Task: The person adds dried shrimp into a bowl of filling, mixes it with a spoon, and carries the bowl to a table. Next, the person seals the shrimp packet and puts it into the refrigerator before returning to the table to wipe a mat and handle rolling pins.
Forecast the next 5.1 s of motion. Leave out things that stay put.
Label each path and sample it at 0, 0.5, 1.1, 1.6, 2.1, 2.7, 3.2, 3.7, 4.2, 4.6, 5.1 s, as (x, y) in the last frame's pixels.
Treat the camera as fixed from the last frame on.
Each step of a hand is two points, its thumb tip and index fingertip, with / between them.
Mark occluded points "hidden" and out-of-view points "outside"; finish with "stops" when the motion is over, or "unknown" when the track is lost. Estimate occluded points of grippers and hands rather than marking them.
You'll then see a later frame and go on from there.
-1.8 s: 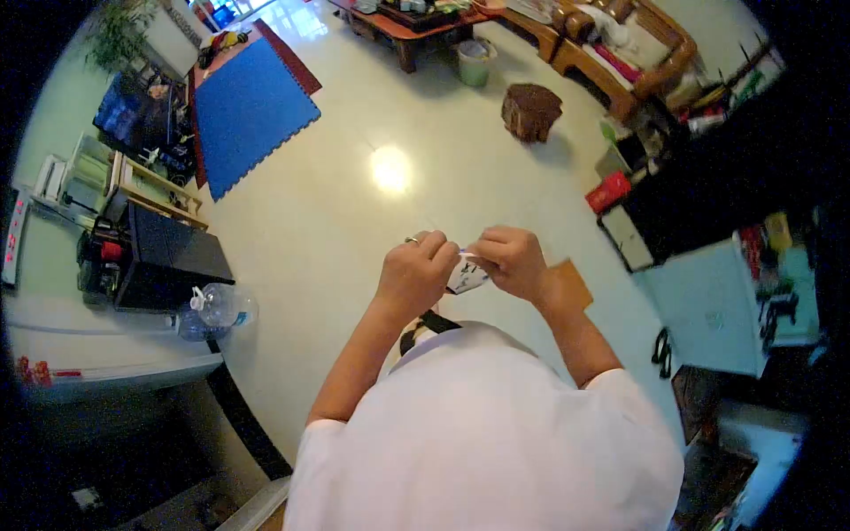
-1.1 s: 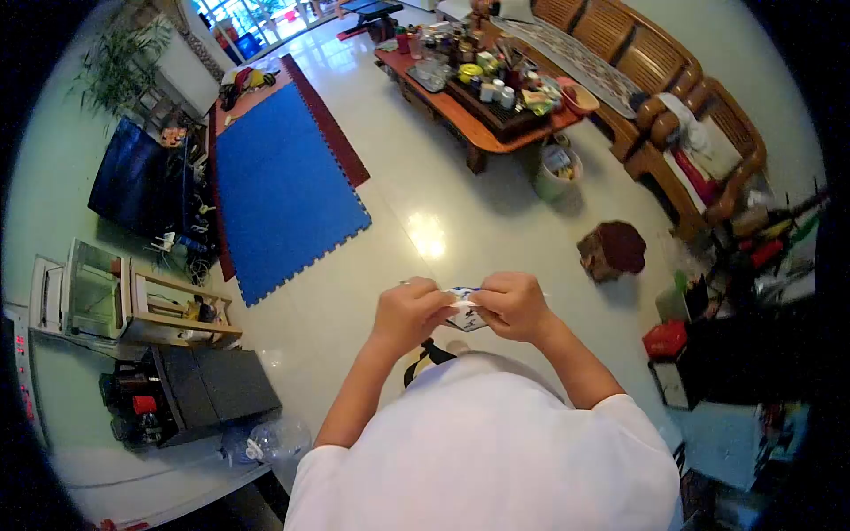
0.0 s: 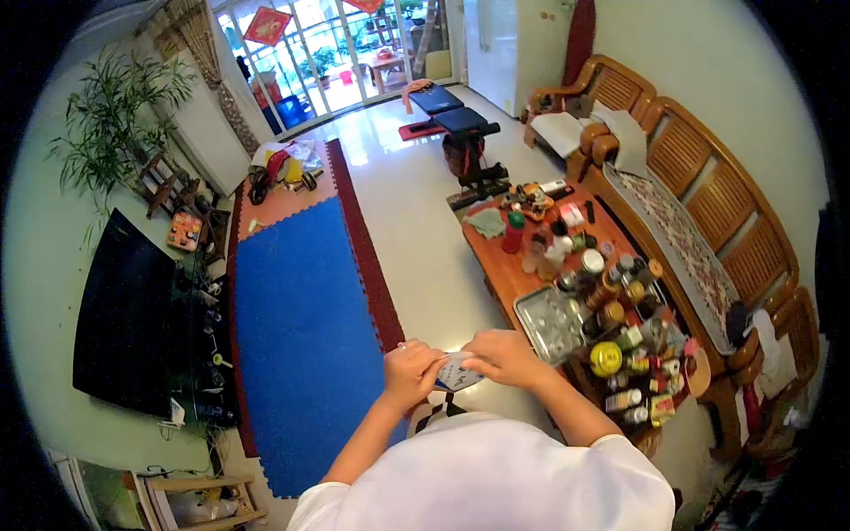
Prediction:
white and blue dried shrimp packet: (456, 372) (396, 175) (378, 85) (362, 64) (362, 48) (372, 36) (407, 32) (441, 26) (472, 24) stops
white refrigerator door with display: (479, 45) (479, 45) (479, 45) (479, 45) (479, 45) (479, 45) (479, 45) (479, 45) (479, 45) (491, 12) (480, 13)
left hand: (446, 364)/(442, 363) (394, 169)/(390, 170) (376, 82)/(375, 85) (357, 64)/(356, 64) (358, 46)/(358, 46) (368, 33)/(368, 34) (407, 30)/(407, 31) (443, 21)/(445, 22) (483, 22)/(484, 20) (483, 23)/(483, 22) (471, 21)/(470, 21)
right hand: (468, 367)/(471, 358) (398, 165)/(401, 165) (386, 79)/(388, 79) (376, 58)/(374, 58) (379, 47)/(382, 44) (379, 35)/(379, 37) (413, 29)/(416, 31) (433, 29)/(442, 29) (461, 25)/(470, 27) stops

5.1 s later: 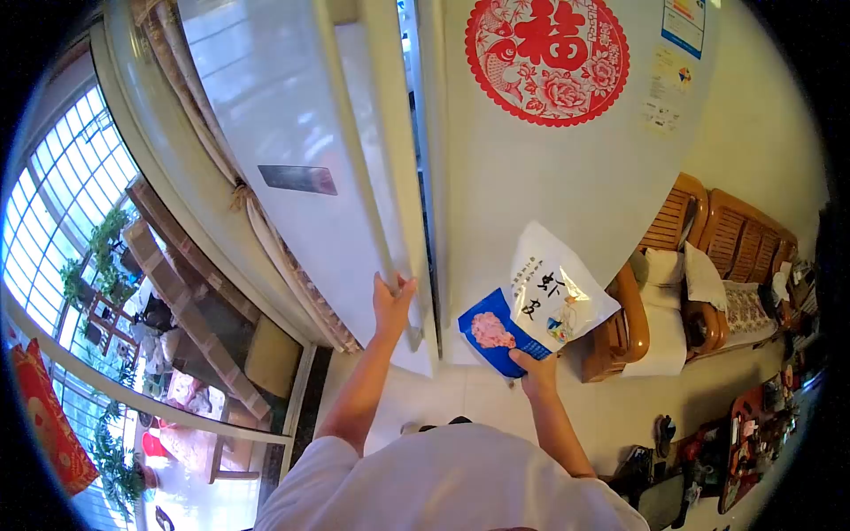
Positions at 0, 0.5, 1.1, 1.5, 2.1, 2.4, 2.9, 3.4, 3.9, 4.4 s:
white and blue dried shrimp packet: (533, 307) (433, 275) (384, 274) (378, 238) (366, 186) hidden hidden hidden hidden hidden
white refrigerator door with display: (312, 173) (234, 223) (227, 264) (210, 256) (165, 263) (161, 271) (161, 266) (199, 237) (313, 186) (330, 163)
left hand: (414, 281)/(396, 277) (299, 335)/(300, 334) (219, 329)/(216, 319) (217, 331)/(212, 322) (213, 345)/(208, 341) (215, 352)/(209, 348) (215, 349)/(210, 346) (240, 347)/(234, 341) (394, 298)/(377, 287) (425, 255)/(409, 243)
right hand: (511, 355)/(526, 325) (415, 325)/(439, 292) (368, 297)/(386, 282) (378, 246)/(388, 242) (367, 176)/(387, 181) (366, 166)/(383, 168) (375, 165)/(386, 164) (395, 343)/(395, 340) (440, 376)/(441, 374) (468, 369)/(470, 367)

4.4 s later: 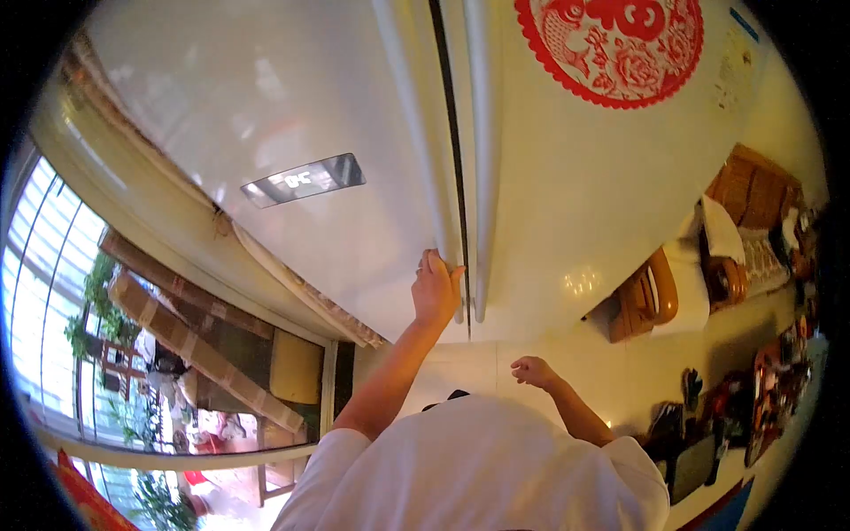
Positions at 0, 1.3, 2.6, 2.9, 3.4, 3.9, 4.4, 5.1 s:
white refrigerator door with display: (319, 166) (423, 313) (423, 313) (423, 313) (423, 313) (423, 313) (423, 313) hidden
left hand: (461, 270)/(440, 258) (447, 488)/(444, 482) (649, 522)/(651, 517) (670, 506)/(670, 504) (715, 488)/(713, 488) unknown
right hand: (514, 373)/(514, 368) outside unknown

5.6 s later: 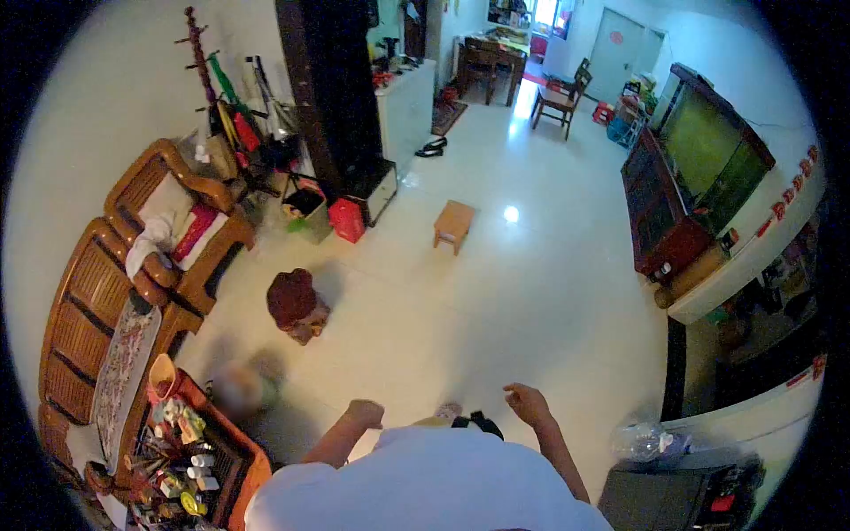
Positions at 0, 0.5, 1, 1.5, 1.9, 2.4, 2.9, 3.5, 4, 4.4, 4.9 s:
left hand: (377, 428)/(376, 417) (535, 253)/(533, 248) (474, 249)/(469, 255) (519, 139)/(517, 141) (510, 132)/(511, 133) (500, 114)/(502, 113) (513, 80)/(512, 82) (512, 65)/(510, 66) (520, 50)/(519, 50) (517, 45)/(512, 44) (510, 48)/(509, 49)
right hand: (508, 398)/(507, 389) (580, 378)/(578, 379) (589, 233)/(587, 231) (590, 198)/(589, 201) (579, 168)/(578, 170) (563, 114)/(562, 115) (562, 121)/(562, 123) (545, 84)/(546, 86) (547, 77)/(546, 79) (547, 60)/(546, 60) (532, 52)/(531, 52)

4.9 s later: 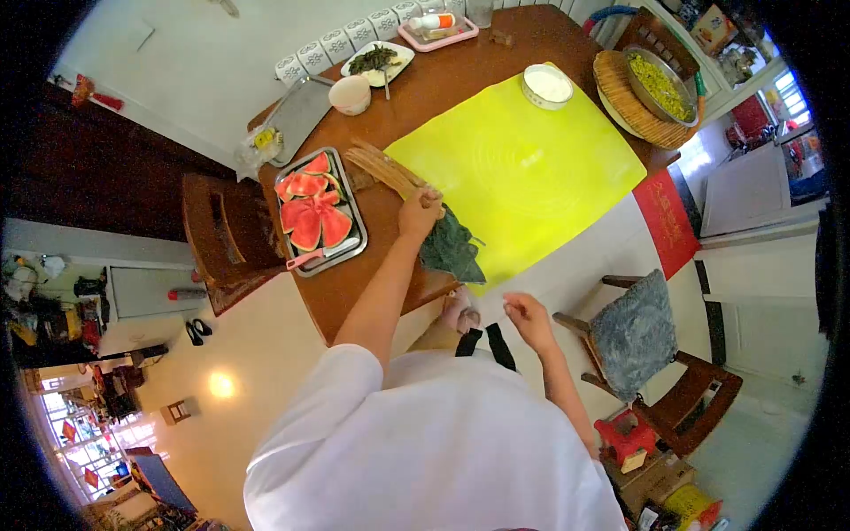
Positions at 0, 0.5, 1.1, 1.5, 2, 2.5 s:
thick wooden rolling pin: (396, 178) (459, 193) (482, 164) (481, 168) (486, 164) (485, 157)
dark green cloth: (452, 248) (452, 248) (405, 245) (402, 255) stops
yellow-green silicone mat: (515, 173) (515, 173) (515, 173) (515, 173) (515, 173) (512, 153)
left hand: (438, 200)/(432, 197) (476, 263)/(477, 247) (399, 261)/(401, 251) (406, 185)/(395, 176) (410, 150)/(400, 140) (403, 130)/(399, 130)
right hand: (508, 309)/(509, 298) (475, 260)/(476, 229) (496, 212)/(504, 187) (502, 219)/(508, 191) (515, 216)/(520, 186) (508, 208)/(515, 177)

